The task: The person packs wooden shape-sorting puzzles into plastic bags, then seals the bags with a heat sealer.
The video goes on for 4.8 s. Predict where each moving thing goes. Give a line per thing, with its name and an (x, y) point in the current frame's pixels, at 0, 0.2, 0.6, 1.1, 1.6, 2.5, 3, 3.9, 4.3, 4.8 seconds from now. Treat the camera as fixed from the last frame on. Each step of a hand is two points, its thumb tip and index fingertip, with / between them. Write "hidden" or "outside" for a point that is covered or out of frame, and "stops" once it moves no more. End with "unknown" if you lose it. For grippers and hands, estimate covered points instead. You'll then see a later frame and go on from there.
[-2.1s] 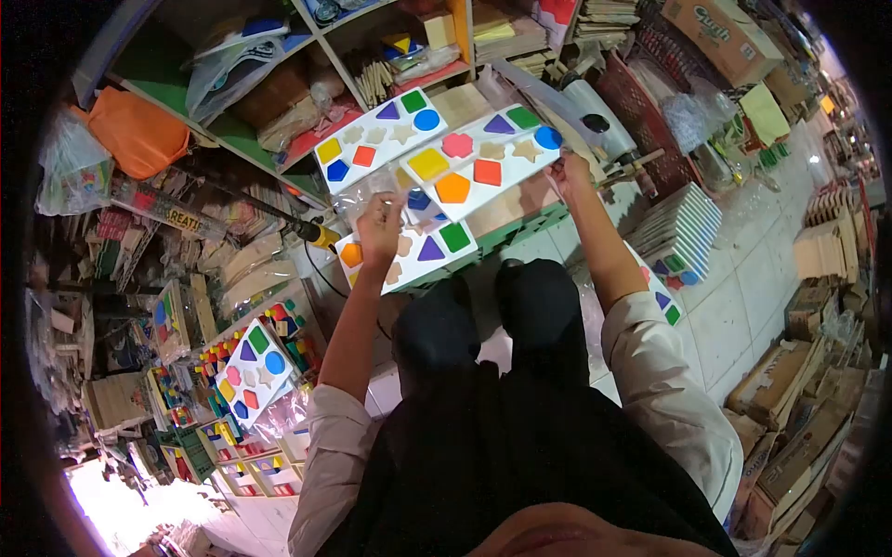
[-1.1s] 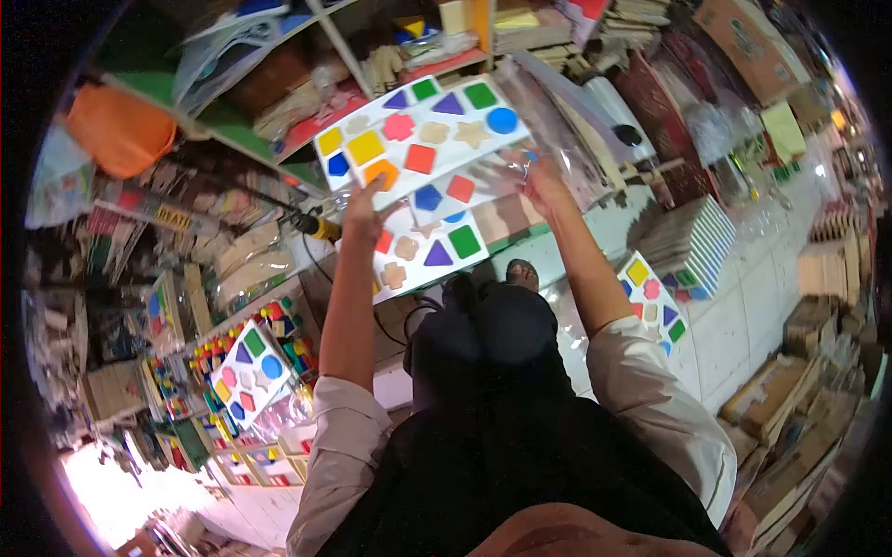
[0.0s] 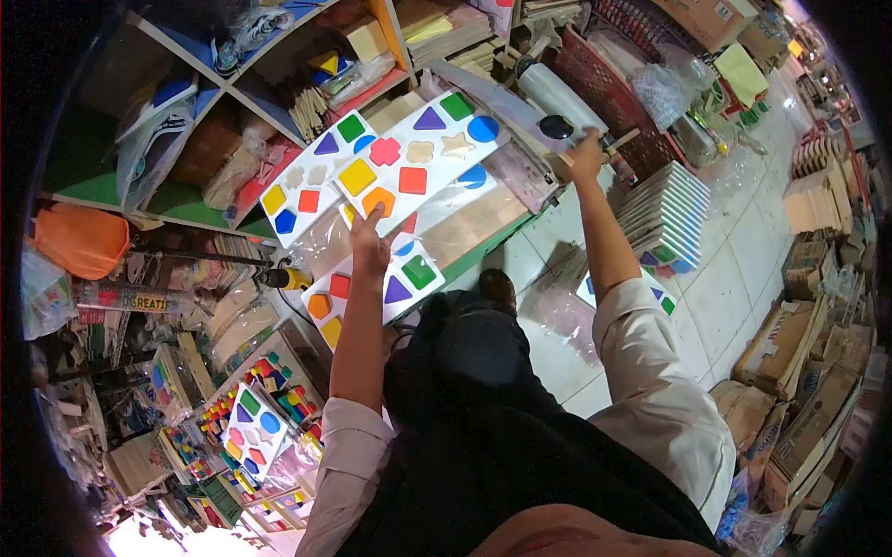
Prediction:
white shape puzzle with pink flower: (415, 160) (409, 159) (405, 159) (407, 159) (406, 163) (316, 184) (302, 183) stops
white shape puzzle with blue pentagon: (438, 205) (438, 205) (438, 205) (438, 205) (438, 205) (438, 205) (438, 205) (466, 308) (457, 217) (405, 155)
grey heat sealer with black knob: (505, 118) (505, 118) (503, 116) (491, 130) (491, 139) (495, 126) stops
clear plastic bag: (432, 181) (430, 178) (425, 180) (424, 182) (411, 197) (320, 224) (312, 242) hidden hidden hidden
clear plastic bag: hidden hidden hidden hidden hidden hidden hidden (336, 240) (333, 244) (359, 223)
left hand: (381, 207)/(373, 194) (376, 202)/(373, 193) (371, 201)/(367, 193) (370, 202)/(368, 194) (364, 210)/(360, 203) (301, 212)/(279, 211) (411, 195)/(367, 174) (364, 174)/(360, 176) (349, 207)/(347, 208) (365, 263)/(318, 228)
right hand: (568, 141)/(583, 130) (523, 137)/(527, 125) (533, 91)/(524, 103) (516, 131)/(526, 137) (507, 152)/(518, 141) (513, 175)/(517, 174) (458, 257)/(454, 261) (529, 299)/(513, 293) (517, 213)/(503, 209) (442, 175)/(435, 168)

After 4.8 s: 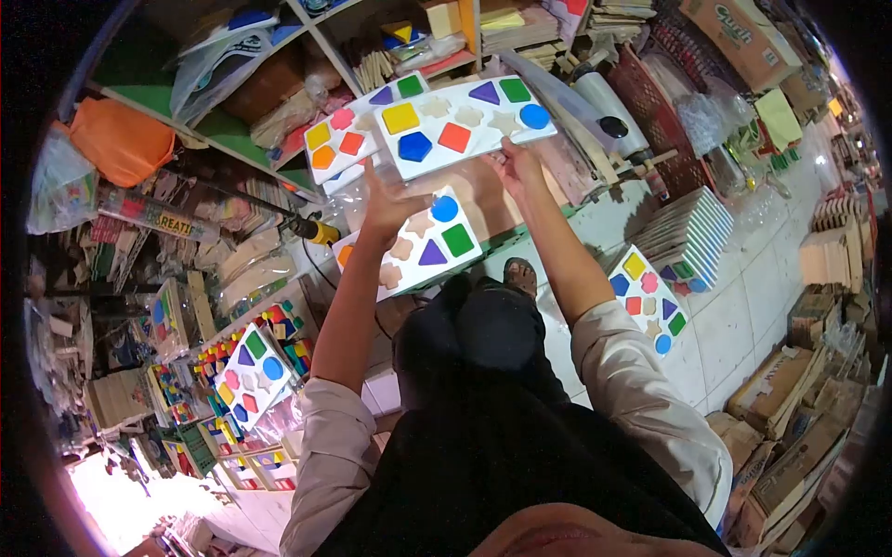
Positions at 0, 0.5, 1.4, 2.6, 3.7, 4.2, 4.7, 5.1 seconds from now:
white shape puzzle with blue pentagon: (463, 123) (443, 127) (441, 121) (440, 115) (458, 113) stops
clear plastic bag: (425, 160) (437, 155) (471, 141) (473, 136) (482, 129) (478, 125) stops
left hand: (423, 197)/(382, 157) (395, 159)/(390, 151) (410, 145)/(405, 141) (411, 135)/(408, 135) (430, 133)/(424, 127) (427, 127)/(424, 122) (424, 129)/(417, 122) (420, 128)/(414, 121)
right hand: (506, 139)/(499, 132) (483, 140)/(479, 137) (599, 155)/(606, 153) (605, 119)/(598, 122) (601, 131)/(623, 126) (585, 150)/(587, 157) (550, 111)/(552, 97) (577, 98)/(567, 95)

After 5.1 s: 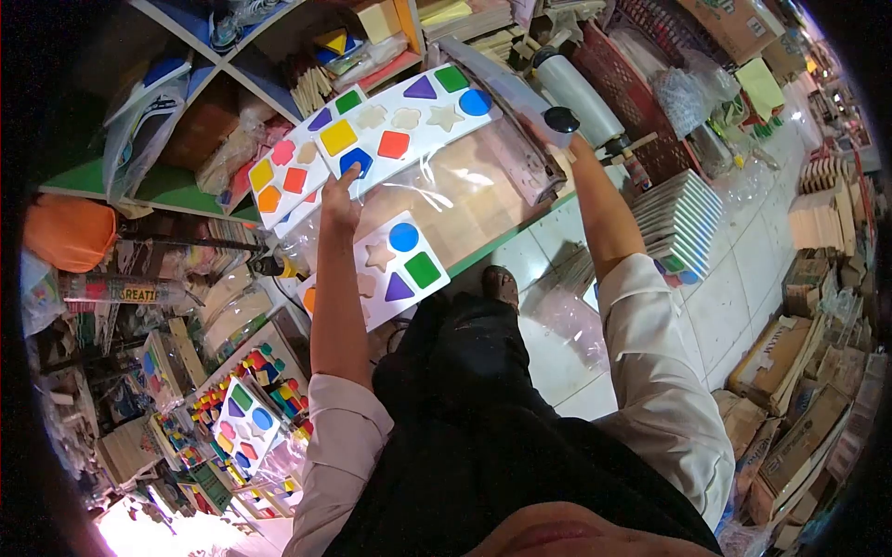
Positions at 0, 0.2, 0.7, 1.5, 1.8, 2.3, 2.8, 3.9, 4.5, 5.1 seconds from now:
white shape puzzle with blue pentagon: (400, 125) (401, 122) (402, 124) (402, 122) (392, 124) (325, 144) (323, 152) stops
white shape puzzle with blue pentagon: hidden hidden hidden hidden hidden hidden hidden (324, 193) (335, 198) (406, 259)
grey heat sealer with black knob: (509, 102) (515, 103) (504, 110) (500, 111) (492, 112) (474, 122) (496, 109) stops
clear plastic bag: (418, 153) (421, 151) (418, 154) (417, 153) (409, 158) (317, 194) (313, 204) (307, 197) (300, 200) (308, 203)
left hand: (358, 166)/(351, 156) (355, 161)/(352, 150) (356, 165)/(350, 155) (356, 164)/(348, 154) (347, 170)/(340, 161) (255, 210)/(256, 199) (257, 212)/(264, 229) (244, 212)/(252, 209) (243, 222)/(251, 216) (248, 220)/(255, 215)
right hand: (539, 98)/(528, 95) (547, 60)/(534, 73) (521, 103)/(533, 117) (521, 118)/(533, 127) (508, 124)/(524, 127) (433, 108)/(439, 89) (375, 167)/(380, 169) (347, 192)/(346, 187) (362, 199)/(361, 188) (462, 265)/(458, 264)

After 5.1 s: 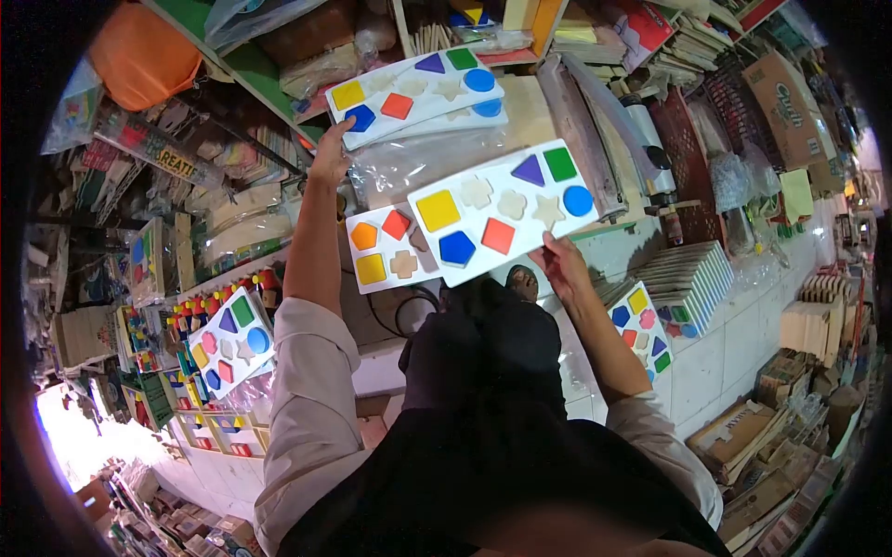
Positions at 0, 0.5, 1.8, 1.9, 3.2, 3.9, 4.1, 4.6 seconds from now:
white shape puzzle with blue pentagon: (503, 212) (557, 221) (628, 305) (615, 302) (542, 144) (505, 130) (501, 127) (505, 111)
clear plastic bag: hidden hidden (478, 160) (497, 152) (483, 165) (502, 155) (501, 151) (516, 146)
left hand: (353, 118)/(358, 117) (376, 115)/(343, 107) (535, 138)/(532, 144) (522, 143)/(522, 144) (469, 174)/(464, 171) (464, 159)/(455, 146) (454, 158)/(442, 142) (453, 128)/(450, 126)
right hand: (549, 234)/(543, 233) (621, 254)/(608, 243) (668, 330)/(658, 321) (662, 323)/(652, 314) (581, 169)/(574, 168) (547, 151)/(542, 151) (538, 153)/(537, 153) (611, 162)/(609, 163)

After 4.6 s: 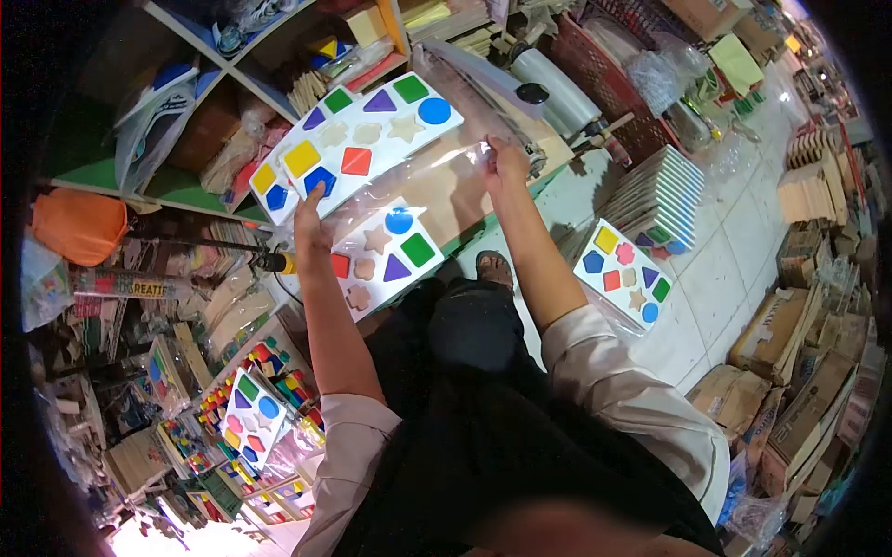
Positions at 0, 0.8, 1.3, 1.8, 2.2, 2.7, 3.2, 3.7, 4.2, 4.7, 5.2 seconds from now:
white shape puzzle with blue pentagon: (365, 141) (397, 124) (398, 116) (399, 117) (397, 120) (396, 119) (386, 128) (305, 164) (304, 165) (311, 156) (310, 154)
grey heat sealer with black knob: (482, 88) (482, 88) (482, 88) (489, 86) (483, 94) (483, 96) (476, 106) (490, 103) stops
clear plastic bag: (390, 167) (416, 151) (416, 143) (417, 145) (416, 147) (415, 146) (408, 149) (332, 187) (332, 188) (335, 181) (340, 183)
left hand: (323, 182)/(326, 179) (363, 161)/(357, 155) (360, 151)/(357, 145) (360, 152)/(356, 146) (358, 155)/(354, 149) (357, 152)/(353, 147) (346, 165)/(341, 164) (269, 211)/(258, 215) (285, 232)/(254, 204) (291, 220)/(248, 194) (316, 236)/(266, 214)
right hand: (498, 132)/(500, 133) (500, 108)/(505, 106) (485, 81)/(488, 72) (508, 45)/(500, 55) (495, 87)/(511, 100) (497, 99)/(508, 107) (480, 118)/(490, 114) (374, 172)/(376, 107) (372, 166)/(376, 136) (377, 157)/(373, 113) (517, 152)/(528, 141)

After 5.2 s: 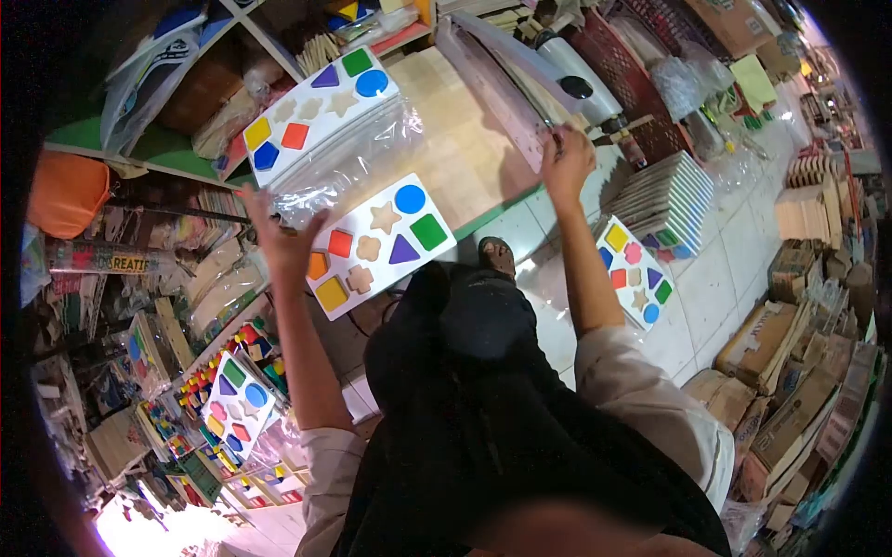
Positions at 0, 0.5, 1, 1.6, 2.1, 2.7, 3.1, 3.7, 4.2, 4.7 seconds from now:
white shape puzzle with orange pentagon: (375, 246) (375, 246) (375, 246) (384, 249) (407, 231) (482, 291) (452, 188) (388, 127) (385, 128) (370, 125)
clear plastic bag: hidden hidden hidden (324, 237) (334, 205) (336, 209) (346, 193) (368, 176) (382, 174) (388, 168)
left hand: (323, 212)/(267, 183) (552, 237)/(537, 186) (525, 197)/(510, 189) (353, 182)/(369, 173) (328, 191)/(334, 173) (356, 184)/(352, 180) (342, 188)/(336, 184) (343, 250)/(286, 205) (324, 196)/(319, 182) (315, 185)/(314, 173)
right hand: (548, 140)/(561, 129) (609, 69)/(606, 69) (524, 193)/(522, 189) (442, 267)/(443, 271) (488, 222)/(485, 223) (517, 210)/(513, 218) (540, 147)/(529, 147) (488, 121)/(484, 122) (481, 124)/(477, 124) (477, 185)/(474, 167)

